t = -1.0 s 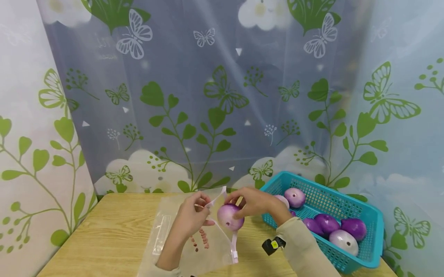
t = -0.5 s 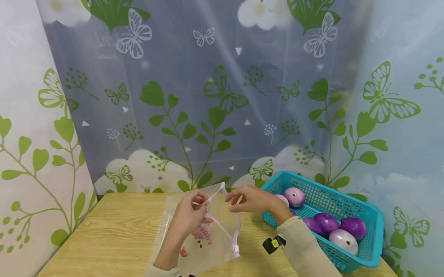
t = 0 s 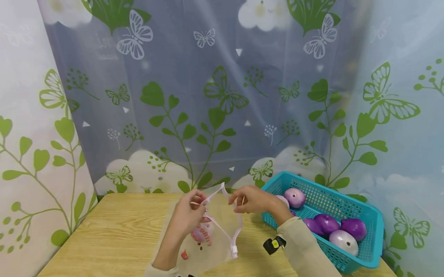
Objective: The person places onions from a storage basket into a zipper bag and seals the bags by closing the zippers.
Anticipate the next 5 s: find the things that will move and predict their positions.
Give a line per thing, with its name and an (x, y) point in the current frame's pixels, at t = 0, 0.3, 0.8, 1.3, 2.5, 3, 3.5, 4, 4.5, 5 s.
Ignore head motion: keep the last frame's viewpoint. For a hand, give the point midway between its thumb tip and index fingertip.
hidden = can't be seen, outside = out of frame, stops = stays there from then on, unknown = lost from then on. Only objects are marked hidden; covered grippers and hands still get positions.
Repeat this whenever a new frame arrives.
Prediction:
right hand: (232, 204) (234, 207) (238, 210) (239, 209) (267, 192) (281, 201) (279, 194) (274, 194) (272, 194) (274, 198)

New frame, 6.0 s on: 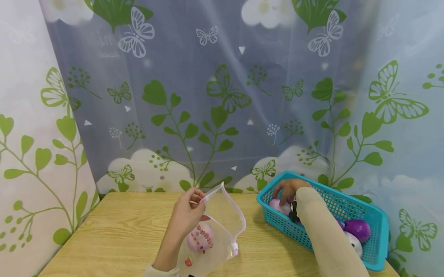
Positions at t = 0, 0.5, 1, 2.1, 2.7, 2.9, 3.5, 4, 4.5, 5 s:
pale purple onion: (280, 206) (281, 205) (282, 203) (278, 197) (272, 195) (268, 195) (253, 199) (240, 205) (236, 208) (233, 208)
right hand: (274, 199) (275, 196) (277, 194) (275, 186) (268, 185) (265, 185) (252, 189) (240, 194) (234, 198) (231, 199)

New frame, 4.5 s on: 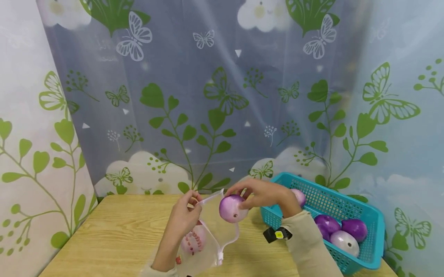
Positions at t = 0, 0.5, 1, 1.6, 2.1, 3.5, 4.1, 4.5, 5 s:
pale purple onion: (233, 209) (231, 208) (224, 212) (219, 220) (213, 229) (209, 230) (210, 228) (210, 229) (208, 236)
left hand: (203, 201) (204, 200) (204, 199) (203, 198) (202, 196) (197, 191) (197, 191) (197, 191) (199, 194)
right hand: (232, 199) (229, 199) (223, 203) (218, 212) (217, 216) (245, 184) (289, 183) (293, 187) (292, 191)

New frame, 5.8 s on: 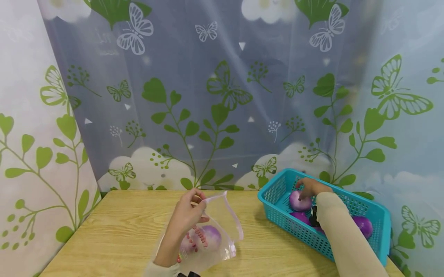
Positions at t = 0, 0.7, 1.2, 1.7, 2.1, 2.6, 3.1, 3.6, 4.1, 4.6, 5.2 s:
pale purple onion: (300, 201) (300, 201) (300, 201) (300, 201) (300, 201) (300, 202) (300, 199) (300, 190) (291, 183) (275, 182) (258, 189)
right hand: (294, 191) (294, 192) (294, 193) (293, 193) (293, 193) (293, 194) (293, 191) (293, 183) (285, 176) (270, 175) (254, 183)

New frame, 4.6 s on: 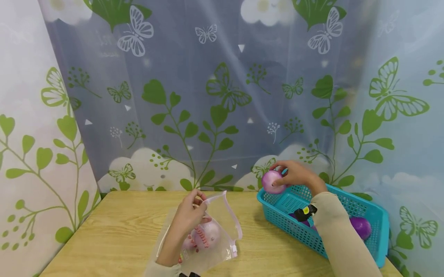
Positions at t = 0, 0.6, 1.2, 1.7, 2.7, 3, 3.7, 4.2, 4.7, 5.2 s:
pale purple onion: (274, 182) (257, 189) (247, 199) (241, 206) (232, 215) (231, 214) (224, 213) (219, 214) (216, 212) (207, 211)
right hand: (269, 176) (253, 183) (244, 192) (239, 198) (231, 206) (230, 204) (224, 205) (222, 207) (223, 207) (221, 211)

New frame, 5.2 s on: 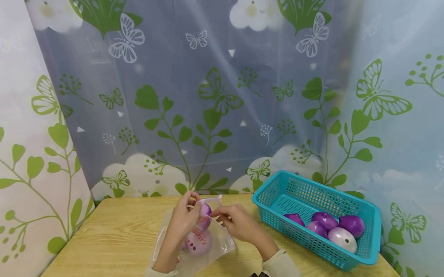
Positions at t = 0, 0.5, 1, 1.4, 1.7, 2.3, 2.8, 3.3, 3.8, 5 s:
clear zipper bag: (200, 239) (200, 237) (197, 231) (194, 229) (194, 230) (198, 233) (199, 234) (201, 236) (201, 239) (202, 240)
pale purple onion: (185, 243) (182, 242) (178, 238) (175, 236) (175, 238) (178, 241) (178, 243) (179, 246) stops
pale purple onion: (199, 241) (198, 241) (196, 235) (194, 232) (195, 234) (197, 238) (198, 240) (198, 244) (198, 246) (198, 248)
pale purple onion: (202, 215) (202, 215) (197, 208) (190, 207) (185, 208) (190, 212) (191, 213) (194, 216) (196, 218) (199, 219)
left hand: (203, 199) (199, 197) (188, 191) (183, 189) (184, 190) (190, 193) (193, 193) (197, 197) (202, 200) (204, 202)
right hand: (215, 214) (220, 209) (224, 206) (232, 198) (241, 192) (267, 183) (283, 195) (284, 202) (284, 205) (286, 211)

